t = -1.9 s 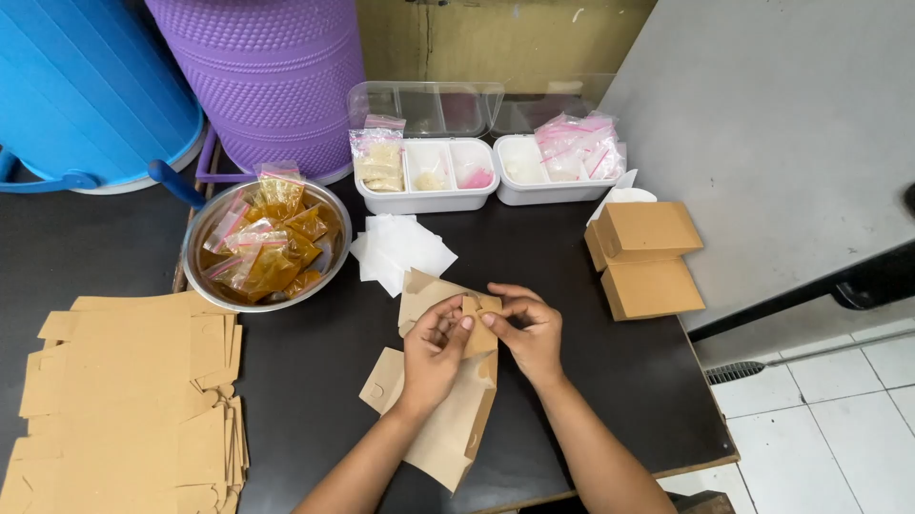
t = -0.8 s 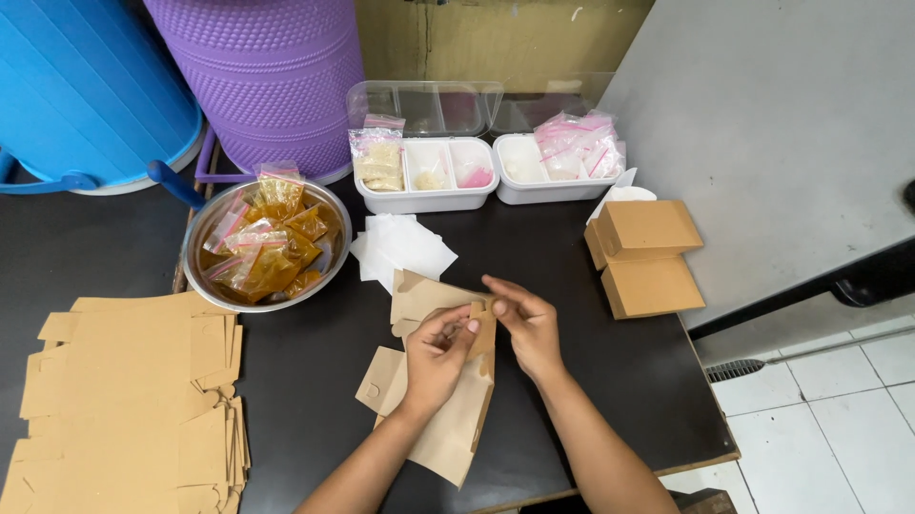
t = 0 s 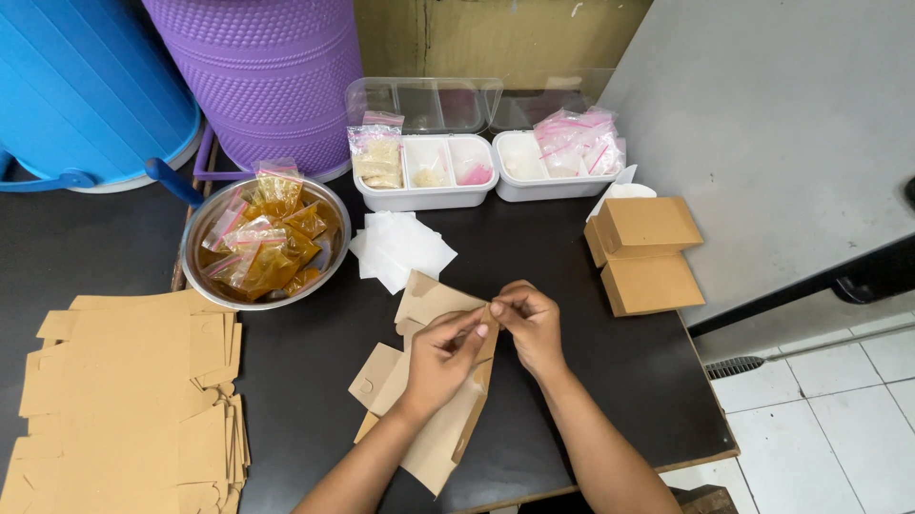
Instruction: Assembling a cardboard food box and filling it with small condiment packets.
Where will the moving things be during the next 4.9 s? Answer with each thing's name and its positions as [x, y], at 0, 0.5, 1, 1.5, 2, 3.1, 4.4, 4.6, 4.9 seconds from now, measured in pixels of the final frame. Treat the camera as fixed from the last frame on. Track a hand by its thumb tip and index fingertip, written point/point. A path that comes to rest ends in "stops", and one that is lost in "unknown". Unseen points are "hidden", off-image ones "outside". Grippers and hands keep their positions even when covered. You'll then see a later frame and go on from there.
brown cardboard food box: [437, 377] [460, 358] [450, 325] [448, 314] [447, 312] [464, 321] [472, 307] [476, 305] [474, 298]
left hand: [486, 328]/[484, 303] [466, 324]/[450, 290] [452, 313]/[446, 301] [469, 320]/[468, 324] [466, 322]/[466, 324] [478, 327]/[475, 313] [494, 336]/[502, 321] [488, 342]/[496, 326] [492, 348]/[491, 325]
right hand: [492, 301]/[496, 300] [542, 325]/[528, 298] [478, 337]/[480, 321] [495, 306]/[508, 311] [492, 308]/[506, 307] [521, 317]/[485, 266] [503, 339]/[508, 253] [504, 339]/[513, 255] [500, 347]/[512, 261]

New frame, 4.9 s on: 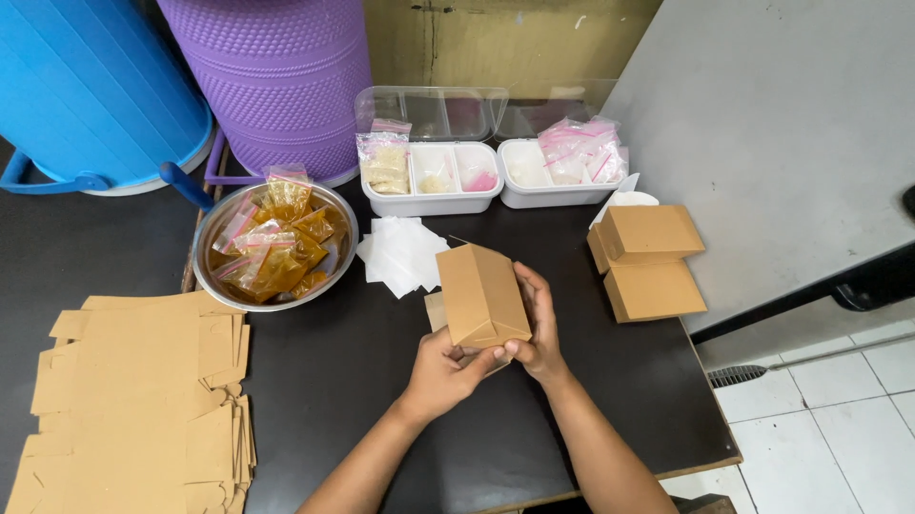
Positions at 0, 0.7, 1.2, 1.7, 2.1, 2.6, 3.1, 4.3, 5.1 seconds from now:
brown cardboard food box: [480, 301] [476, 288] [452, 292] [444, 306] [436, 300] [424, 299] [415, 299] [416, 308] [422, 304]
left hand: [498, 350]/[497, 327] [498, 348]/[501, 340] [483, 339]/[495, 318] [412, 313]/[417, 289] [442, 320]/[424, 285] [462, 330]/[423, 286] [428, 309]/[409, 284] [461, 312]/[453, 298] [476, 308]/[472, 302]
right hand: [506, 349]/[518, 265] [496, 367]/[532, 283] [489, 348]/[511, 290] [490, 335]/[483, 306] [481, 323]/[488, 309] [490, 337]/[502, 314] [497, 322]/[478, 320] [474, 332]/[472, 307] [488, 316]/[503, 319]

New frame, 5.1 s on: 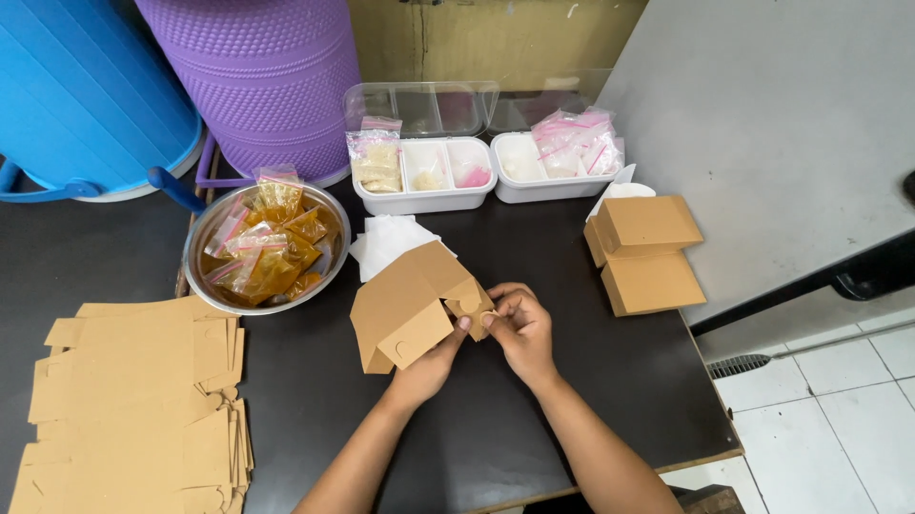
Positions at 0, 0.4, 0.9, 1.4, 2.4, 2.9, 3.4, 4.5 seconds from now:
brown cardboard food box: [417, 304] [416, 305] [423, 304] [427, 290] [431, 290] [436, 290] [435, 286] [445, 277]
left hand: [472, 307]/[467, 302] [469, 312]/[469, 310] [481, 305]/[476, 314] [476, 323]/[478, 311] [466, 330]/[442, 290] [470, 325]/[438, 283] [471, 319]/[454, 289] [465, 328]/[474, 318]
right hand: [485, 314]/[500, 318] [487, 308]/[493, 306] [484, 313]/[504, 316] [482, 311]/[488, 321] [486, 308]/[492, 308] [500, 293]/[498, 282] [482, 311]/[492, 301] [465, 334]/[475, 297]

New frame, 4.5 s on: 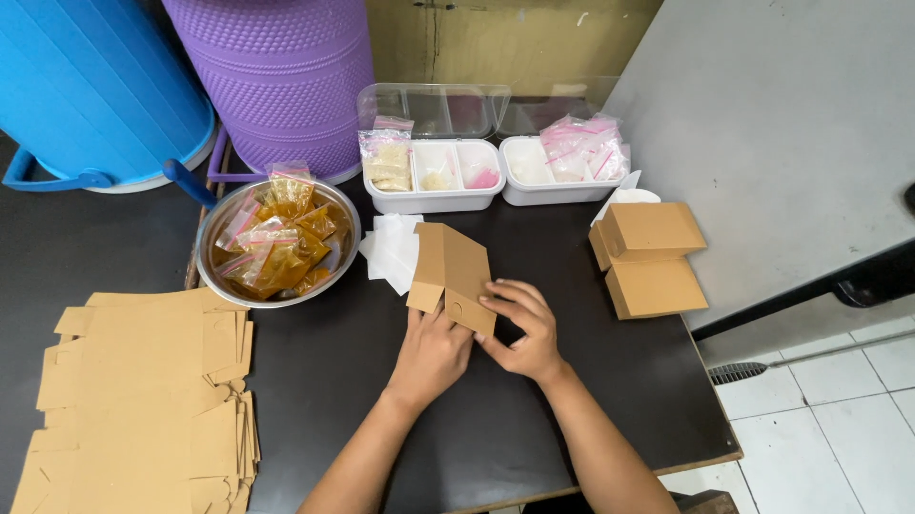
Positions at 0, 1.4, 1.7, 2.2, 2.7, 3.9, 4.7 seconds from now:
right hand: [470, 334]/[481, 297] [494, 312]/[501, 318] [489, 308]/[503, 310] [499, 307]/[500, 302] [491, 316]/[495, 315] [478, 315]/[481, 306] [477, 317]/[480, 313]

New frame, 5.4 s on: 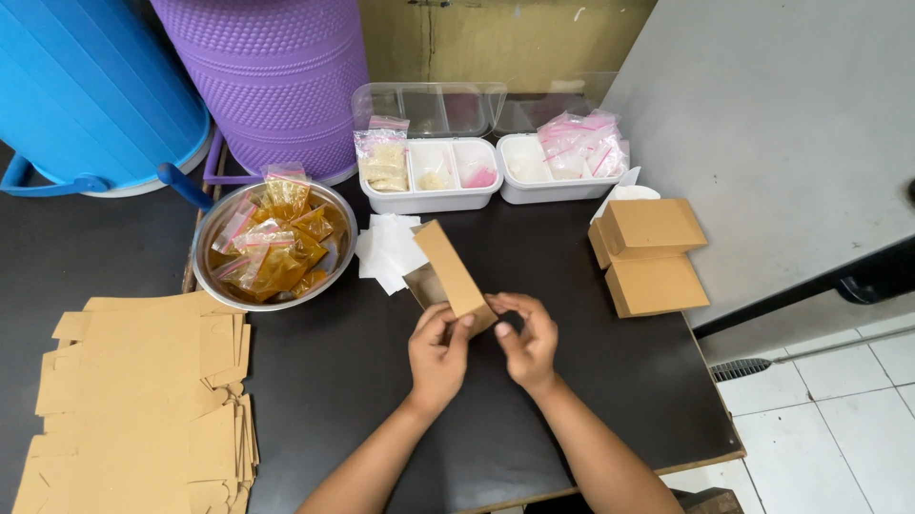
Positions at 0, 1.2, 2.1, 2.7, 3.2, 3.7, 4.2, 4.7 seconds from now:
brown cardboard food box: [449, 278] [438, 295] [438, 294] [433, 285] stops
left hand: [467, 316]/[471, 317] [470, 331]/[453, 292] [480, 326]/[484, 293] [480, 315]/[472, 306] [475, 309]/[479, 314] [474, 303]/[479, 304] [475, 305]/[479, 306] [473, 311]/[473, 310]
right hand: [497, 321]/[501, 293] [464, 326]/[488, 307] [503, 310]/[505, 307] [499, 311]/[497, 309] [480, 320]/[487, 318] [487, 312]/[484, 309] stops

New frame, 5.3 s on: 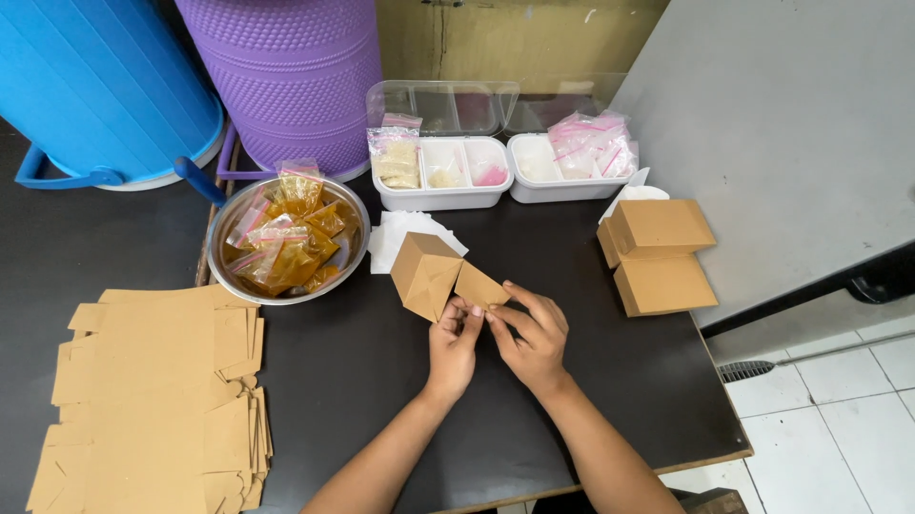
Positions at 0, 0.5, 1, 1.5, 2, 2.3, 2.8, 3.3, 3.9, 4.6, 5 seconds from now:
brown cardboard food box: [443, 278] [449, 282] [478, 274] [512, 291] [519, 308] [513, 315] stops
white paper sheet: hidden hidden hidden hidden hidden hidden hidden [432, 251] [434, 247] [437, 268] [470, 285]
left hand: [481, 306]/[484, 308] [490, 304]/[487, 296] [478, 311]/[482, 307] [464, 309]/[479, 291] [488, 327]/[458, 279] [477, 326]/[449, 270] [480, 319]/[467, 301] [431, 295]/[426, 288] [443, 289]/[439, 267] [432, 279]/[423, 271] [485, 322]/[494, 318]
right hand: [490, 310]/[491, 310] [481, 323]/[502, 302] [512, 295]/[530, 266] [527, 291]/[551, 276] [570, 272]/[562, 262] [562, 266]/[548, 264] [556, 266]/[554, 272] [557, 265]/[554, 269] [564, 259]/[559, 269] [570, 263]/[564, 267] [550, 298]/[542, 257]

